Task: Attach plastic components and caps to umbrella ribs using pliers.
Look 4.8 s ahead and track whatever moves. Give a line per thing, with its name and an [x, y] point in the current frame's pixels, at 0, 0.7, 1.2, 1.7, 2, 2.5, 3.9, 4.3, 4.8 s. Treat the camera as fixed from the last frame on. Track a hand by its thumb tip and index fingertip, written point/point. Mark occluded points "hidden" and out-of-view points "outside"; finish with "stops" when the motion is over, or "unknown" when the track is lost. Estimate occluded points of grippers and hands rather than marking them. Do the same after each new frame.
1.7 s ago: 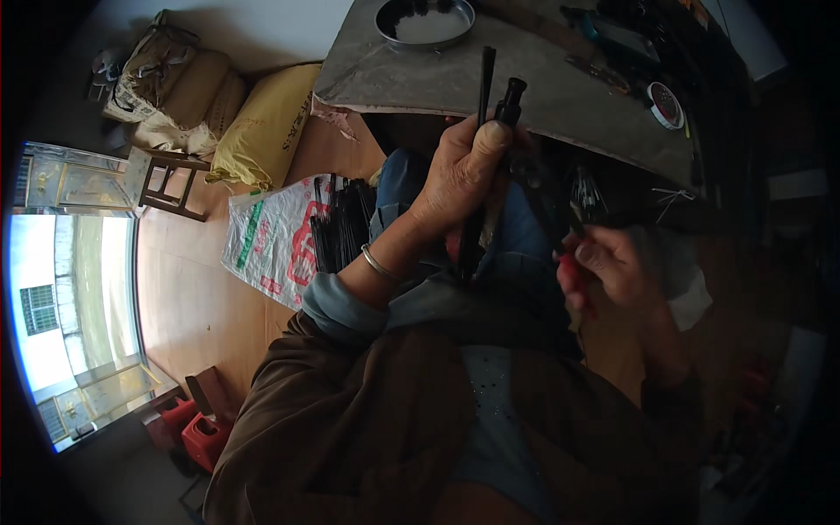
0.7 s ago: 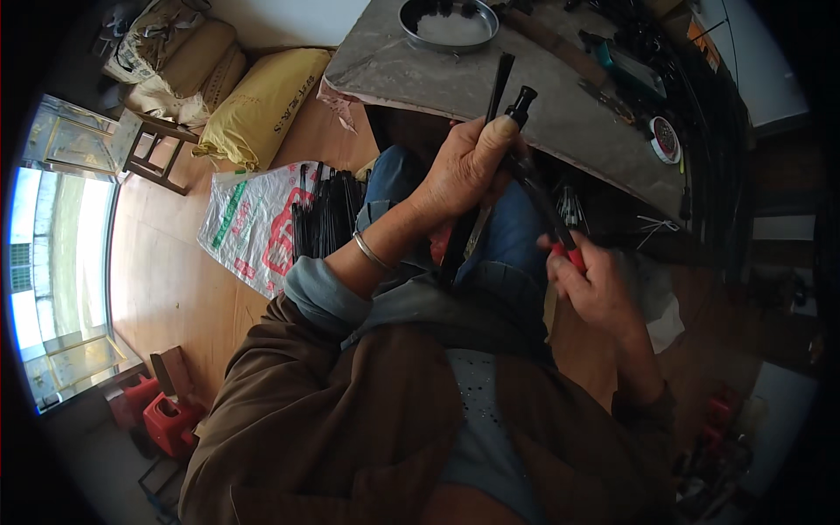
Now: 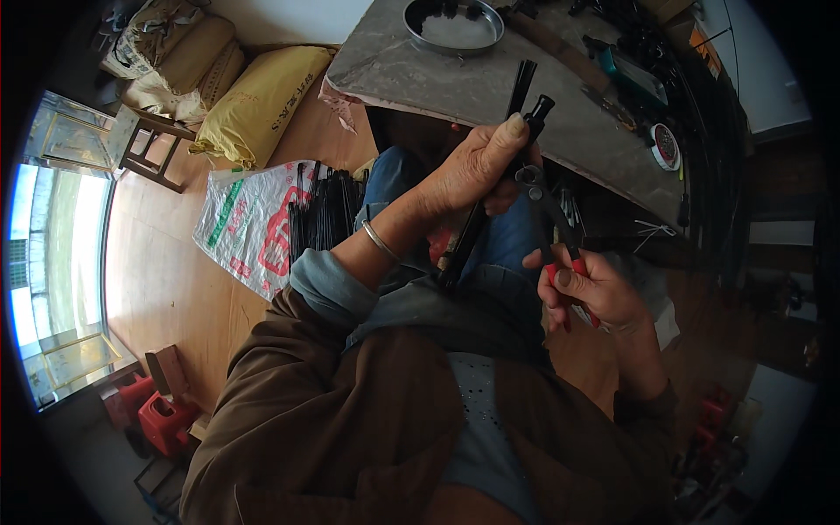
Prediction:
red-handled pliers: [554, 236] [555, 229] [672, 129] [666, 121] [669, 119] [640, 141] [500, 122] [508, 125] [522, 225]
bundle of black umbrella ribs: [490, 181] [500, 180] [482, 162] [484, 161] [493, 169] [490, 169] [449, 166] [454, 168] [462, 173]
left hand: [516, 111]/[535, 171] [526, 108]/[539, 166] [497, 89]/[511, 130] [494, 91]/[509, 131] [512, 103]/[522, 141] [505, 107]/[522, 131] [456, 96]/[492, 116] [458, 94]/[502, 123] [474, 98]/[508, 153]
right hand: [557, 266]/[529, 264] [542, 250]/[538, 275] [669, 141]/[675, 142] [663, 135]/[667, 137] [665, 132]/[671, 136] [620, 127]/[607, 147] [494, 118]/[484, 143] [493, 123]/[486, 132] [526, 242]/[512, 233]

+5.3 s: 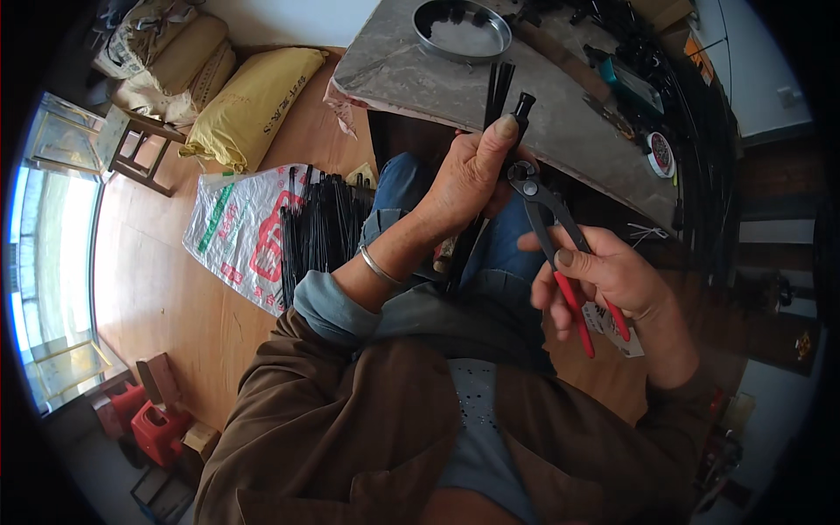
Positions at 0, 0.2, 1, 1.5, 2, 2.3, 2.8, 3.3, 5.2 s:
red-handled pliers: [562, 247] [566, 251] [590, 252] [567, 197] [581, 126] [590, 139] stops
bundle of black umbrella ribs: [483, 186] [489, 188] [498, 194] [491, 179] [362, 71] [362, 125] [560, 214] [499, 222] [521, 216]
left hand: [506, 117]/[528, 174] [514, 122]/[531, 181] [522, 122]/[538, 180] [521, 115]/[524, 144] outside/[362, 28] [262, 65]/[290, 90] [583, 225]/[571, 186] [541, 170]/[541, 154] [554, 164]/[551, 167]
right hand: [558, 247]/[529, 248] [551, 255]/[549, 273] [580, 260]/[571, 265] [562, 209]/[570, 191] [575, 139]/[593, 126] [515, 278]/[511, 237] [534, 204]/[536, 203] [486, 202]/[509, 189] [596, 166]/[562, 161]

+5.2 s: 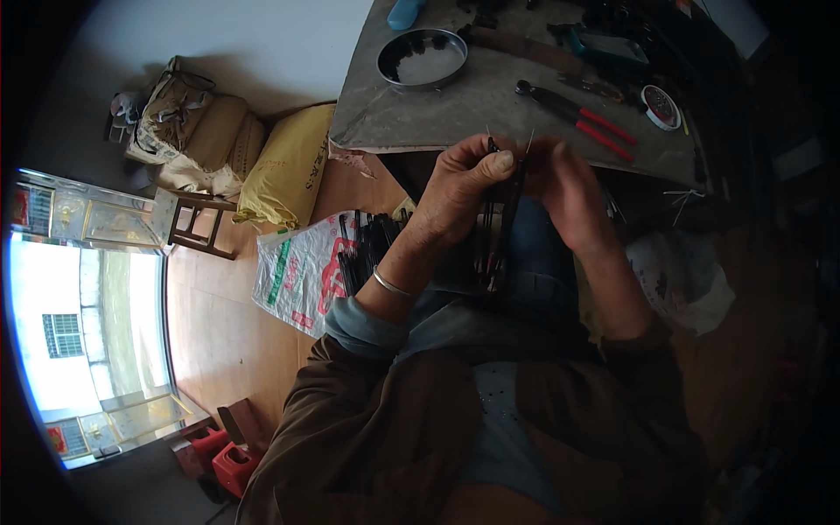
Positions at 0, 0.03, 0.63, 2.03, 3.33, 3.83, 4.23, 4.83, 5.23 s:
bundle of black umbrella ribs: [497, 214] [496, 215] [484, 217] [500, 192] [505, 194] [508, 195] [513, 204] [504, 200] [503, 202]
small black plastic cap: hidden hidden hidden [506, 112] [512, 108] [516, 115] [524, 138] [511, 115] [499, 111]
left hand: [506, 156]/[510, 159] [505, 153]/[509, 157] [522, 166]/[508, 168] [493, 101]/[516, 108] [514, 121]/[518, 102] [512, 126]/[517, 108] [514, 137]/[536, 126] [529, 131]/[511, 109] [518, 130]/[502, 114]
right hand: [559, 141]/[527, 149] [555, 148]/[527, 151] [488, 192]/[492, 169] [503, 166]/[502, 164] [503, 166]/[498, 162] [512, 156]/[505, 162] [507, 178]/[511, 183] [500, 153]/[506, 176] [507, 153]/[513, 174]

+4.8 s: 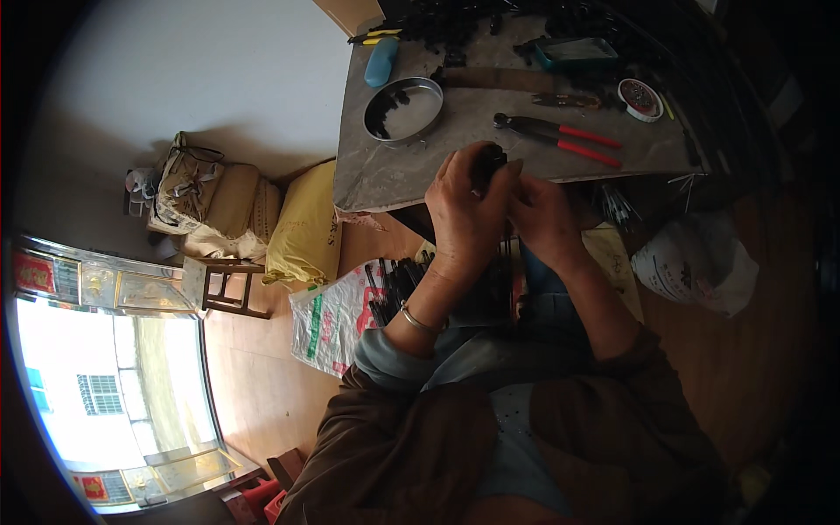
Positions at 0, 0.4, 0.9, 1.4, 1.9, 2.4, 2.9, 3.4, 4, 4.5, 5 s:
red-handled pliers: [558, 136] [558, 136] [558, 136] [558, 136] [558, 136] [558, 136] [558, 136] [558, 136] [554, 132] [558, 187] [546, 184]
bundle of black umbrella ribs: [501, 239] [499, 242] [503, 247] [501, 252] [495, 259] [494, 265] [484, 260] [476, 262] [465, 255] stops
small black plastic cap: [491, 157] [478, 157] [483, 165] [481, 176] [480, 191] [481, 199] [451, 186] hidden hidden hidden hidden
left hand: [511, 169]/[491, 151] [499, 172]/[482, 159] [501, 176]/[489, 161] [495, 182]/[485, 169] [497, 210]/[493, 191] [502, 222]/[506, 206] [470, 196]/[487, 199] [426, 178]/[480, 205] [411, 175]/[477, 203] [418, 163]/[484, 195] [422, 162]/[474, 190]
right hand: [491, 194]/[502, 213] [495, 194]/[506, 212] [500, 197]/[512, 218] [499, 208]/[510, 227] [502, 214]/[506, 223] [497, 225]/[503, 236] [505, 226]/[512, 223] [477, 204]/[497, 195] [566, 144]/[578, 139] [571, 198]/[587, 180] [580, 188]/[580, 177]

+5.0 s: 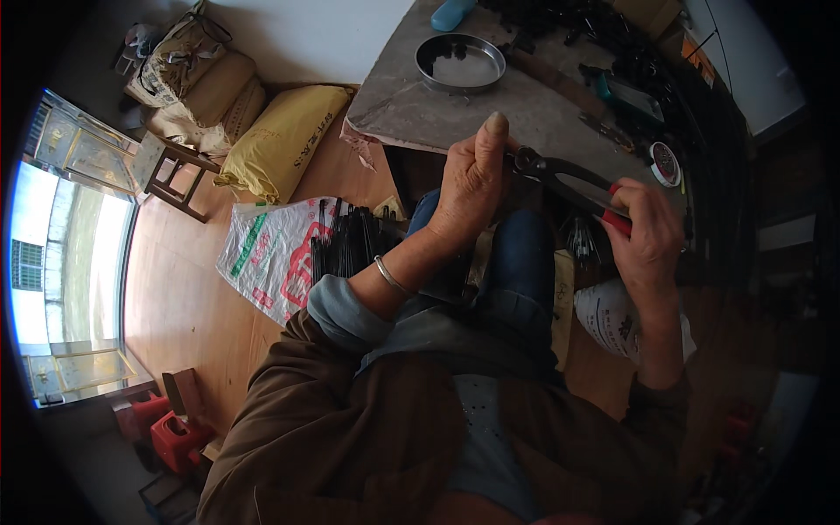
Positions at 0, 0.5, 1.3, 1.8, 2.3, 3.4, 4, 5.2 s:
red-handled pliers: [588, 193] [571, 227] [578, 238] [559, 254] [560, 264] [559, 266] [548, 259] [670, 157]
bundle of black umbrella ribs: [486, 217] [498, 230] [498, 239] [490, 246] [487, 238] [485, 238] [490, 234] [506, 220]
left hand: [496, 114]/[522, 165] [474, 126]/[512, 179] [504, 144]/[528, 187] [506, 151]/[532, 203] [509, 140]/[532, 200] [515, 143]/[533, 203] [497, 139]/[519, 191] [503, 153]/[541, 183]
right hand: [609, 211]/[621, 202] [577, 258]/[575, 229] [587, 269]/[584, 227] [570, 306]/[564, 291] [559, 285]/[538, 284] [557, 285]/[539, 283] [539, 274]/[542, 284] [657, 150]/[652, 157]

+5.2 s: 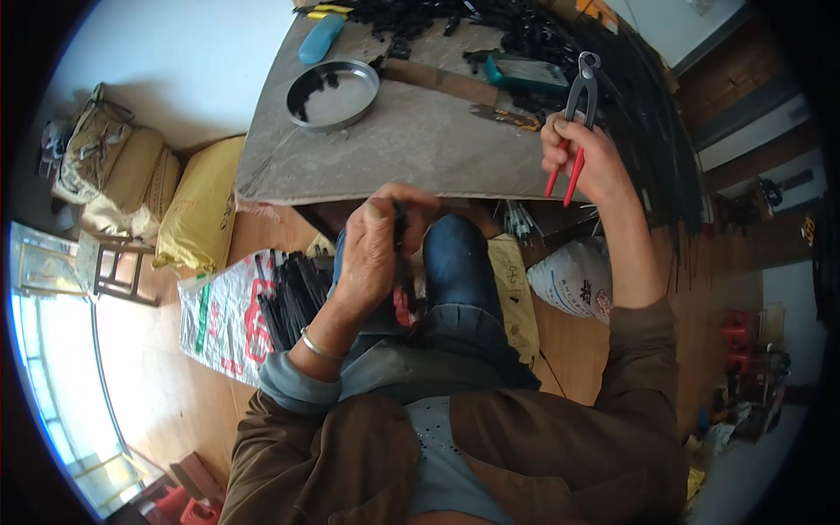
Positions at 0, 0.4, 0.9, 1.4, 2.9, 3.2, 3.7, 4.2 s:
red-handled pliers: [575, 126] [441, 165] [366, 181] [342, 209] [349, 211] [354, 209] [355, 210] [351, 218]
bundle of black umbrella ribs: [400, 260] [377, 265] [353, 266] [329, 288] stops
left hand: [372, 196]/[432, 204] [363, 212]/[394, 183] [322, 229]/[349, 191] [281, 235]/[320, 199] [288, 239]/[325, 204] [290, 237]/[327, 202] stops
right hand: [558, 122]/[555, 131] [410, 172]/[406, 188] [344, 187]/[355, 193] [318, 220]/[322, 237] [327, 223]/[327, 233] [329, 220]/[331, 229] [331, 219]/[332, 228] [319, 232]/[326, 225]

